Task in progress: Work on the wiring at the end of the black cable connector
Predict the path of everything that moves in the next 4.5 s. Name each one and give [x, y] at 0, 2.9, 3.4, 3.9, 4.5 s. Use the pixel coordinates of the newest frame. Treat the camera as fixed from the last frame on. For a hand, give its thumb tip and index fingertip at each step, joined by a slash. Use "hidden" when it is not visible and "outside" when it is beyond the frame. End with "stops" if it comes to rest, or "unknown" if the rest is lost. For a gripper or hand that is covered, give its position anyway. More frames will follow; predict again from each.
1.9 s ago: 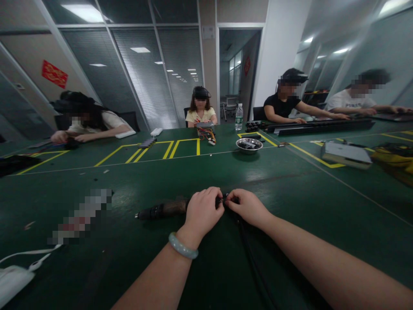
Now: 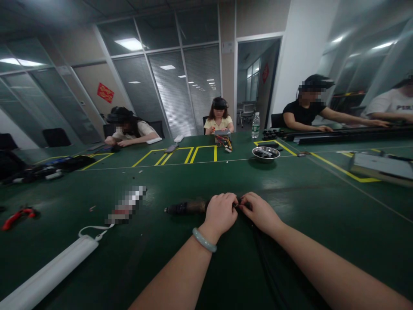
black corded electric screwdriver: [202, 206] hidden hidden [374, 199] [372, 198]
left hand: [234, 207]/[238, 205] [243, 211]/[249, 205] [251, 214]/[250, 197] [251, 216]/[248, 197] [246, 212]/[242, 194]

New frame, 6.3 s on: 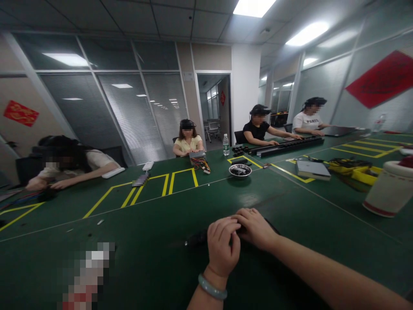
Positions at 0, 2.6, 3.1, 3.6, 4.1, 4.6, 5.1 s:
black corded electric screwdriver: [216, 232] [209, 250] [210, 248] [207, 245] [204, 238] stops
left hand: [232, 233]/[238, 226] [245, 241]/[244, 229] [245, 242]/[247, 231] [240, 241]/[244, 231] [232, 234]/[237, 225] [236, 232]/[239, 224] [236, 233]/[240, 228]

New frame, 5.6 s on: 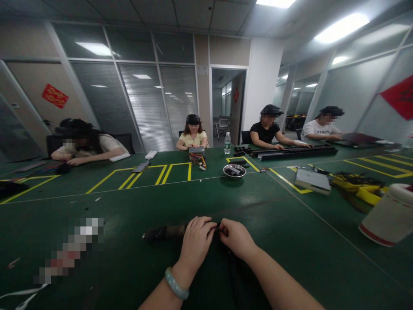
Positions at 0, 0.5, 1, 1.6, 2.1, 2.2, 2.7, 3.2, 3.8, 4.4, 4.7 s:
right hand: [224, 234]/[222, 234] [225, 233]/[223, 232] [223, 233]/[222, 232] [222, 231]/[221, 231] [222, 231]/[221, 231] [223, 231]/[221, 230] [222, 228]/[221, 228] [222, 230]/[221, 231] [220, 225]/[220, 227] [220, 228]/[220, 229] [221, 231]/[220, 230]

